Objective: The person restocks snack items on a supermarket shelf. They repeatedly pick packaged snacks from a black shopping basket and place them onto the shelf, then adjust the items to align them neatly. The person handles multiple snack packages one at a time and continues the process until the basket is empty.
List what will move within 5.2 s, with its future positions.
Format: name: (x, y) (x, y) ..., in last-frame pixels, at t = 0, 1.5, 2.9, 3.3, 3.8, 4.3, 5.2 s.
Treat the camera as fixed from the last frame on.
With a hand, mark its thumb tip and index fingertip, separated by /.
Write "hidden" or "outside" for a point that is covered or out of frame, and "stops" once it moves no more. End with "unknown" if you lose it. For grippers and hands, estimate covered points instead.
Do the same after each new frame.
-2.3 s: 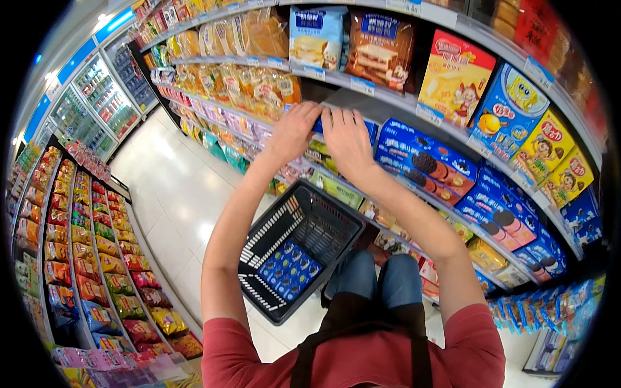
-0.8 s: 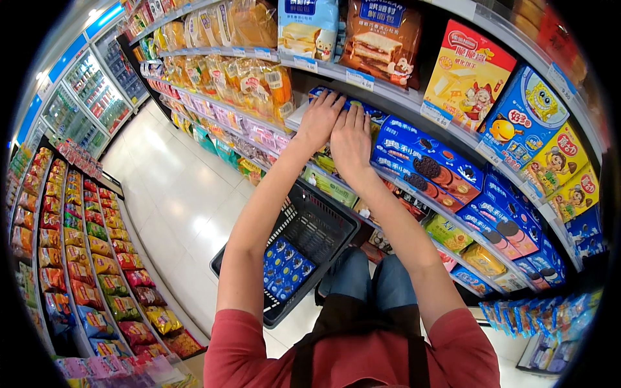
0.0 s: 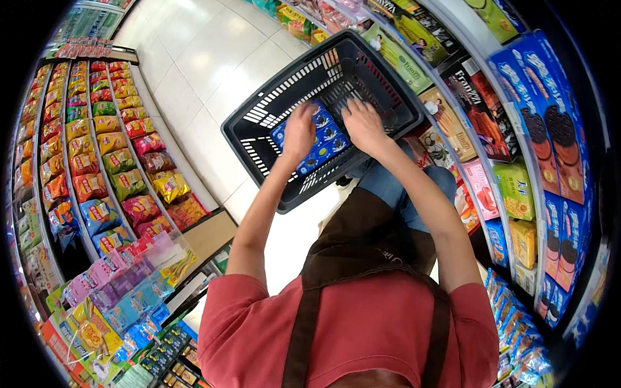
blue and green Oreo box: (325, 151) (312, 142) outside outside outside outside outside
left hand: (310, 121)/(316, 107) (313, 154)/(308, 131) outside outside outside (337, 65)/(341, 43) (310, 151)/(309, 145)
right hand: (354, 122)/(348, 111) (327, 141)/(320, 133) outside outside outside (354, 90)/(346, 62) (326, 147)/(325, 143)

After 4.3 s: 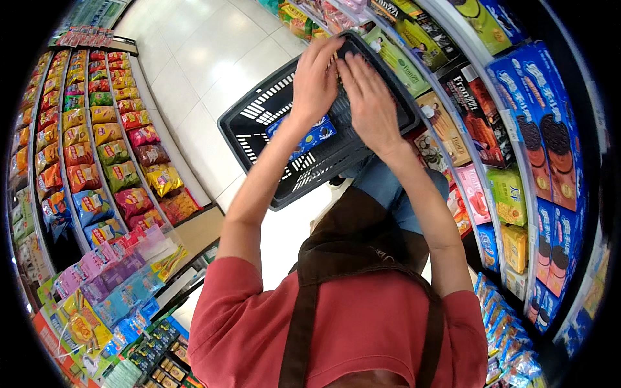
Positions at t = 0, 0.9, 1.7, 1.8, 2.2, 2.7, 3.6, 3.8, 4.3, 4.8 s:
blue and green Oreo box: (314, 142) (305, 137) (329, 60) (358, 25) outside outside outside outside outside (456, 9)
left hand: (335, 65)/(340, 43) (304, 149)/(303, 144) (308, 76)/(327, 45) (323, 41)/(351, 6) outside outside outside outside outside (322, 71)/(338, 40)
right hand: (351, 90)/(345, 62) (320, 146)/(319, 142) (344, 71)/(343, 60) (371, 42)/(372, 18) (453, 5)/outside (454, 8)/outside (452, 7)/outside (453, 4)/outside (454, 0)/outside (358, 80)/(355, 54)

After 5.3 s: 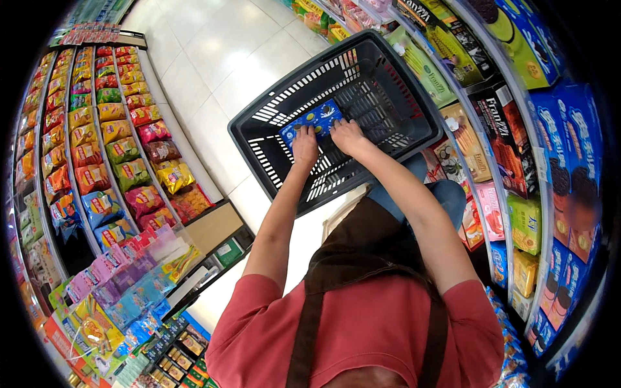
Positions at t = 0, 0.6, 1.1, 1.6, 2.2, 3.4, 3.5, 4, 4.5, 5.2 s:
blue and green Oreo box: (316, 129) (316, 131) (324, 118) hidden hidden hidden hidden hidden hidden hidden
blue and green Oreo box: (309, 117) (309, 117) (309, 117) (309, 117) (309, 117) (309, 117) (309, 117) (309, 117) (314, 117) (318, 137)
left hand: (311, 140)/(311, 127) (317, 141)/(313, 132) (319, 128)/(319, 104) outside unknown
right hand: (338, 137)/(337, 130) (325, 138)/(324, 130) (332, 115)/(331, 108) (486, 7)/outside unknown

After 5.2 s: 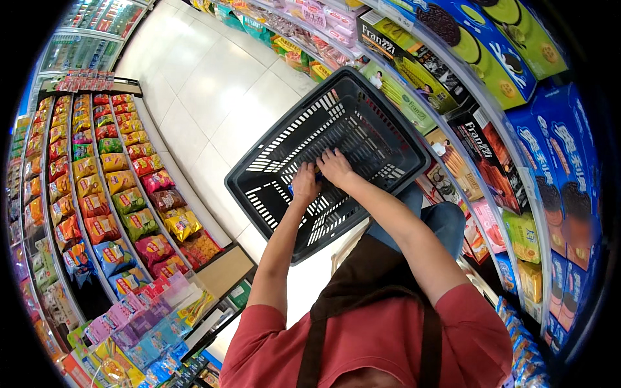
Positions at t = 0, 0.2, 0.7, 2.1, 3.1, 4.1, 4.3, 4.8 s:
blue and green Oreo box: (312, 178) (313, 172) (347, 121) outside outside outside (541, 59) (541, 59)
left hand: (319, 183)/(313, 166) (318, 181)/(315, 161) (323, 130)/(347, 83) outside outside outside (462, 160)/(502, 143) (508, 306)/(523, 305)
right hand: (324, 168)/(321, 158) (330, 167)/(326, 160) (376, 129)/(369, 86) (496, 24)/outside (460, 26)/outside (414, 171)/(452, 122) (449, 248)/(475, 232) (511, 315)/(527, 315)

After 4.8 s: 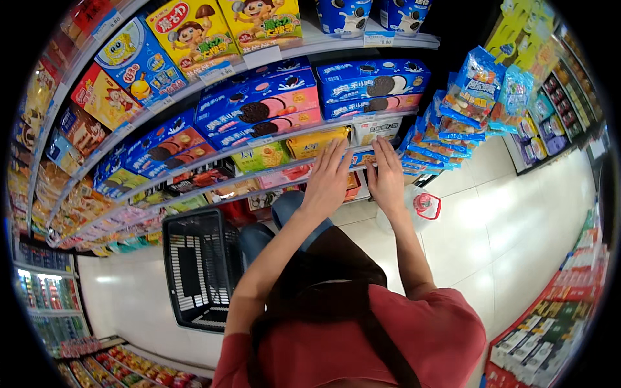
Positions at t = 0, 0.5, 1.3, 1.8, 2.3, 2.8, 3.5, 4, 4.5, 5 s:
white cracker packet: (376, 129) (371, 132) (380, 133) (368, 144) (300, 213) (195, 254) (220, 243) (223, 240) (225, 240) (218, 243)
left hand: (345, 172)/(349, 152) (365, 142)/(368, 118) (377, 141)/(373, 123) (392, 164)/(395, 145) (312, 223)/(301, 200) (210, 257)/(189, 253) (224, 244)/(226, 246) (235, 242)/(236, 244) (227, 244)/(227, 247) (159, 214)/(140, 204)
right hand: (372, 164)/(376, 143) (375, 146)/(377, 122) (382, 149)/(384, 127) (383, 151)/(388, 134) (327, 212)/(310, 196) (212, 249)/(201, 234) (228, 237)/(222, 228) (224, 245)/(221, 238) (208, 247)/(197, 240) (176, 201)/(161, 190)

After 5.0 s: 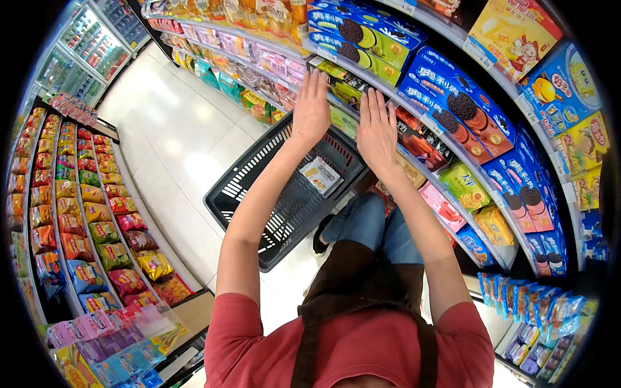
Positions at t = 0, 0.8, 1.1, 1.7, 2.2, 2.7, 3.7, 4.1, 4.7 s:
black and green Franzzi box: (342, 84) (339, 80) (316, 107) (288, 192) (280, 201) (275, 195) (273, 199) stops
left hand: (323, 104)/(321, 76) (339, 96)/(347, 79) (319, 118)/(323, 102) (286, 200)/(282, 184) (276, 202)/(271, 192) (269, 197)/(268, 186) (339, 254)/(344, 245) (324, 243)/(328, 232) (331, 97)/(340, 77)
right hand: (365, 121)/(366, 96) (364, 111)/(360, 92) (347, 132)/(332, 112) (304, 189)/(298, 174) (295, 205)/(286, 191) (308, 223)/(300, 209) (318, 262)/(314, 252) (323, 258)/(321, 250) (364, 108)/(366, 89)

